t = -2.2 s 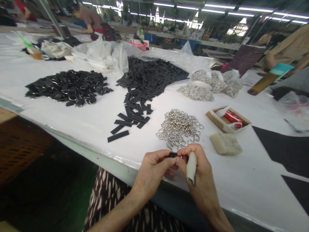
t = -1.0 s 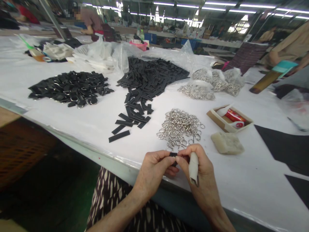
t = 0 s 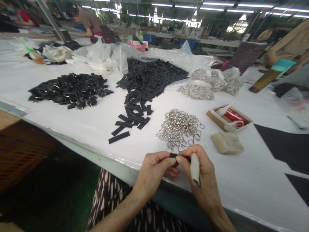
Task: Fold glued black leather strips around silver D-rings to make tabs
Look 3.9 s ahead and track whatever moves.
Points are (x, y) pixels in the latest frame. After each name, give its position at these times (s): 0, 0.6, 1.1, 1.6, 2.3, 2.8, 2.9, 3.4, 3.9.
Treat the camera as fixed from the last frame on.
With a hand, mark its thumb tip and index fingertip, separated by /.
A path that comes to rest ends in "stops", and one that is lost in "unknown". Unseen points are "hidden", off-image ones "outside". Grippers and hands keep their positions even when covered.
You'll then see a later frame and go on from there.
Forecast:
white-handled awl tool: (195, 168) (195, 168) (241, 169) (281, 172) (269, 156) (277, 162) (299, 173) (248, 166) (236, 164)
folded black tab with D-ring: (174, 157) (173, 157) (176, 159) (188, 156) (195, 152) (192, 154) (193, 154) (190, 156) (190, 157)
left hand: (177, 158)/(180, 162) (176, 159)/(180, 163) (178, 157)/(181, 165) (185, 155)/(188, 165) (193, 153)/(194, 161) (192, 155)/(194, 162) (192, 155)/(195, 163) stops
right hand: (181, 156)/(185, 159) (180, 156)/(185, 160) (224, 157)/(215, 149) (243, 149)/(241, 154) (242, 140)/(244, 148) (247, 143)/(249, 150) (254, 147)/(256, 154) (218, 155)/(223, 166) (210, 155)/(213, 163)

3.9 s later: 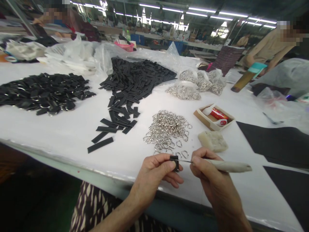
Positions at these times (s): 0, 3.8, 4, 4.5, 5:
white-handled awl tool: (220, 166) hidden (244, 213) (190, 166) (178, 156)
folded black tab with D-ring: (174, 163) (97, 97) stops
black leather strip: (99, 137) (89, 137) (96, 135) (106, 136) (115, 118)
black leather strip: (106, 130) (106, 130) (106, 130) (108, 138) (122, 137)
left hand: (176, 162)/(181, 167) (97, 135)/(100, 134) (99, 135)/(99, 135) (99, 138)/(99, 138) (115, 121)/(113, 121)

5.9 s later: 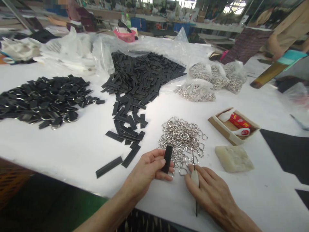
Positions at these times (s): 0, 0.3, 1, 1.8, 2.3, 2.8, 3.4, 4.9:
white-handled awl tool: (195, 180) (191, 173) (205, 169) (201, 172) (194, 180) (195, 188) (194, 172) (196, 167)
black leather strip: (167, 159) (160, 153) (177, 162) (182, 171) (174, 157) (172, 164) (172, 155) (173, 158)
silver D-ring: (183, 171) (183, 169) (185, 158) (182, 170) (174, 153) (173, 160) (173, 156) (174, 161)
left hand: (169, 159)/(172, 156) (169, 160)/(169, 159) (179, 165)/(178, 168) (178, 172)/(187, 176) (176, 158)/(174, 146) (174, 158)/(171, 157) (172, 156)/(176, 155) (177, 160)/(184, 158)
right hand: (195, 178)/(186, 176) (192, 170)/(182, 170) (191, 161)/(192, 161) (190, 165)/(190, 167) (186, 170)/(180, 178) (184, 175)/(176, 182) (179, 161)/(182, 158) (179, 159)/(186, 156)

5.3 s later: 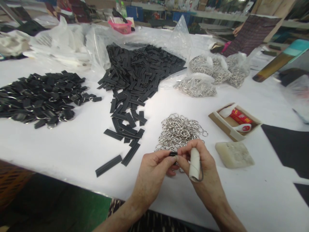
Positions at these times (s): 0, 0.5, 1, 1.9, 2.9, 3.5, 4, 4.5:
white-handled awl tool: (195, 164) (194, 164) (194, 165) (302, 171) (290, 167) (307, 168) (270, 157) (259, 156)
black leather strip: (173, 154) (172, 155) (172, 155) (188, 154) (205, 154) stops
silver D-ring: (174, 159) (174, 159) (174, 162) (190, 161) (208, 161) stops
left hand: (177, 156)/(182, 161) (178, 157)/(183, 159) (176, 156)/(179, 160) (193, 152)/(194, 158) (211, 154)/(209, 158) (214, 154)/(211, 159) (213, 156)/(214, 159) (210, 155)/(213, 160)
right hand: (178, 156)/(185, 154) (178, 156)/(184, 154) (178, 155)/(185, 155) (255, 149)/(254, 157) (260, 147)/(261, 164) (272, 148)/(264, 160) (243, 143)/(236, 155) (234, 143)/(229, 156)

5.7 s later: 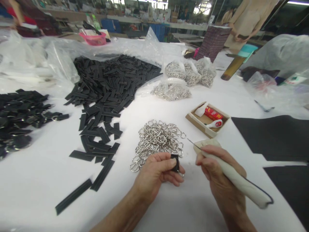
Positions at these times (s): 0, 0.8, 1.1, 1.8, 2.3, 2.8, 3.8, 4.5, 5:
white-handled awl tool: (233, 175) (207, 180) (207, 177) (118, 182) (87, 193) (78, 217) (101, 190) (85, 217) (84, 219)
black leather strip: (175, 163) (178, 158) (177, 158) (78, 181) (50, 194) (62, 185) (68, 177) (69, 177) (70, 179)
silver D-ring: (180, 173) (178, 165) (178, 163) (79, 187) (52, 203) (64, 191) (73, 187) (69, 182) (69, 184)
left hand: (180, 161)/(181, 167) (178, 159)/(178, 158) (177, 161)/(177, 162) (81, 186)/(76, 192) (47, 194)/(55, 192) (69, 183)/(73, 181) (67, 183)/(72, 180) (59, 177)/(72, 183) (60, 180)/(72, 184)
right hand: (204, 157)/(203, 152) (185, 160)/(187, 159) (183, 160)/(187, 157) (93, 175)/(99, 172) (60, 190)/(68, 186) (60, 199)/(57, 191) (81, 176)/(82, 173) (82, 187)/(68, 190) (81, 188)/(76, 191)

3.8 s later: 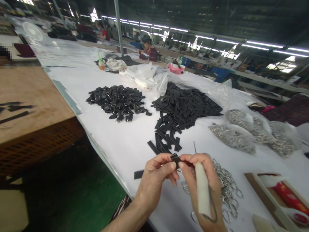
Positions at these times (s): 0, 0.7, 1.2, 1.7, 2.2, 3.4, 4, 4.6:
white-handled awl tool: (202, 186) (186, 195) (181, 195) (176, 192) (187, 192) (185, 189) (188, 185) (185, 183)
black leather strip: (176, 159) (177, 160) (174, 160) (172, 160) (177, 164) (174, 164) (175, 166) (175, 167)
silver D-ring: (178, 168) (176, 163) (173, 164) (173, 162) (180, 166) (177, 167) (177, 169) hidden
left hand: (176, 163)/(176, 162) (174, 156)/(176, 164) (172, 158)/(174, 165) (175, 162)/(175, 166) (177, 164)/(176, 165) (173, 161)/(174, 162) (172, 164)/(176, 167) (176, 172)/(178, 172)
right hand: (183, 164)/(187, 164) (180, 172)/(177, 168) (180, 172)/(174, 171) (178, 172)/(172, 171) (184, 170)/(184, 176) (184, 171)/(183, 177) (183, 166)/(184, 170) (187, 171)/(183, 173)

